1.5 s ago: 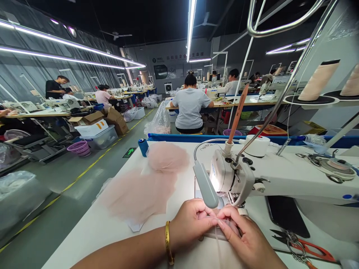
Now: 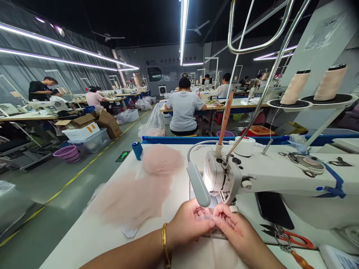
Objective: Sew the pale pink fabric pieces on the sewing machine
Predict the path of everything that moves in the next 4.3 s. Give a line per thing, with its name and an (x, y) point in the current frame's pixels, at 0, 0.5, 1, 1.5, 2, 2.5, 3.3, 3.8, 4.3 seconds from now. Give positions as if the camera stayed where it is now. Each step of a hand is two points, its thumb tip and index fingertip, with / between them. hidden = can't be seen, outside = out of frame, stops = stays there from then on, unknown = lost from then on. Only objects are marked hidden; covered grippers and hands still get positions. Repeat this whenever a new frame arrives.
sheer pale pink fabric piece: (212, 227) (212, 227) (213, 238) (214, 232) (215, 228) (216, 225) (213, 214) (214, 212) (215, 215)
left hand: (220, 226)/(209, 217) (220, 226)/(208, 219) (214, 235)/(200, 236) (208, 220)/(205, 231) (207, 222)/(205, 226) (209, 222)/(206, 219) (203, 219)/(207, 215) unknown
right hand: (214, 214)/(216, 225) (215, 214)/(216, 224) (216, 223)/(219, 236) (215, 213)/(214, 214) (221, 215)/(210, 211) (220, 213)/(210, 204) (224, 217)/(219, 217) (225, 212)/(225, 216) (226, 215)/(224, 220)

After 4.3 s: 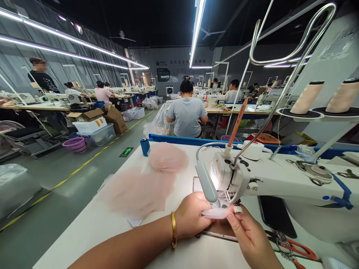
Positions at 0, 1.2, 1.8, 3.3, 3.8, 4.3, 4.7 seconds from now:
sheer pale pink fabric piece: (218, 214) (214, 218) (215, 220) (211, 208) (205, 207) (214, 221) (213, 223)
right hand: (229, 214)/(226, 219) (224, 218)/(214, 212) (223, 227)/(221, 235) (227, 218)/(216, 209) (221, 222)/(210, 209) (227, 225)/(212, 220) (229, 226)/(214, 220)

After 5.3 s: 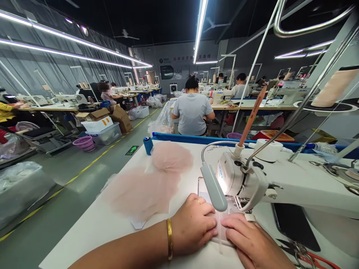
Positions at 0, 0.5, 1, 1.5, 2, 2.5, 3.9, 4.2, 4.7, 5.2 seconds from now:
sheer pale pink fabric piece: (220, 226) (220, 223) (220, 221) (216, 210) (209, 204) (200, 214) (215, 227) (218, 225) stops
left hand: (218, 233)/(211, 229) (215, 229)/(208, 223) (210, 229)/(208, 236) (213, 215)/(210, 218) (210, 217)/(207, 200) unknown
right hand: (241, 238)/(228, 239) (242, 233)/(226, 229) (241, 235)/(225, 232) (239, 225)/(222, 210) (242, 222)/(221, 205) (208, 244)/(194, 228) (217, 230)/(220, 225) (224, 223)/(224, 232) (228, 224)/(222, 225) (226, 223)/(224, 228)

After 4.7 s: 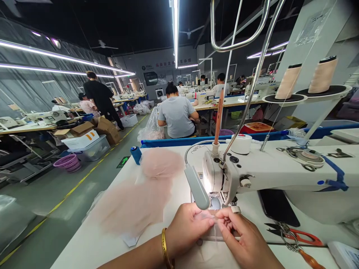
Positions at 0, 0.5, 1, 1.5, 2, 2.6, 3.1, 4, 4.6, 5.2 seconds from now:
sheer pale pink fabric piece: (212, 225) (212, 226) (213, 227) (213, 234) (215, 232) (214, 228) (212, 229) (214, 222) (213, 218) (211, 215)
left hand: (214, 223)/(208, 225) (215, 222)/(210, 227) (214, 227)/(208, 224) (210, 221)/(205, 220) (208, 222)/(208, 230) (208, 217)/(210, 219) (217, 259)/(206, 233) (205, 232)/(203, 237) (206, 224)/(202, 231) (206, 219)/(205, 224)
right hand: (220, 221)/(216, 224) (217, 221)/(217, 226) (218, 221)/(219, 231) (216, 217)/(221, 228) (217, 215)/(216, 223) (222, 215)/(213, 210) (226, 226)/(213, 219) (226, 230)/(217, 234) (228, 228)/(213, 224) (231, 225)/(214, 219)

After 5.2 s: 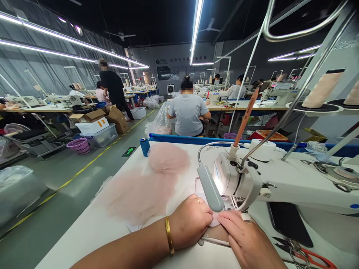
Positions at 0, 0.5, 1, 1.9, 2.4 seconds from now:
sheer pale pink fabric piece: (215, 217) (214, 213) (207, 221) (220, 225) (219, 220)
left hand: (210, 220)/(207, 224) (212, 219)/(207, 215) (203, 200)/(201, 206) (216, 239)/(209, 234) (212, 226)/(209, 227)
right hand: (235, 230)/(217, 221) (235, 226)/(217, 211) (234, 230)/(218, 222) (236, 231)/(219, 225) (237, 226)/(218, 212)

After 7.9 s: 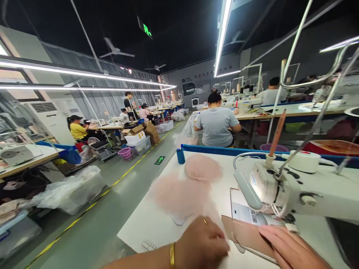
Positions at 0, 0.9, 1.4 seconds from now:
sheer pale pink fabric piece: (220, 233) (229, 260) (231, 254)
left hand: (225, 248)/(225, 254) (214, 263)/(212, 232) (216, 261)/(216, 232)

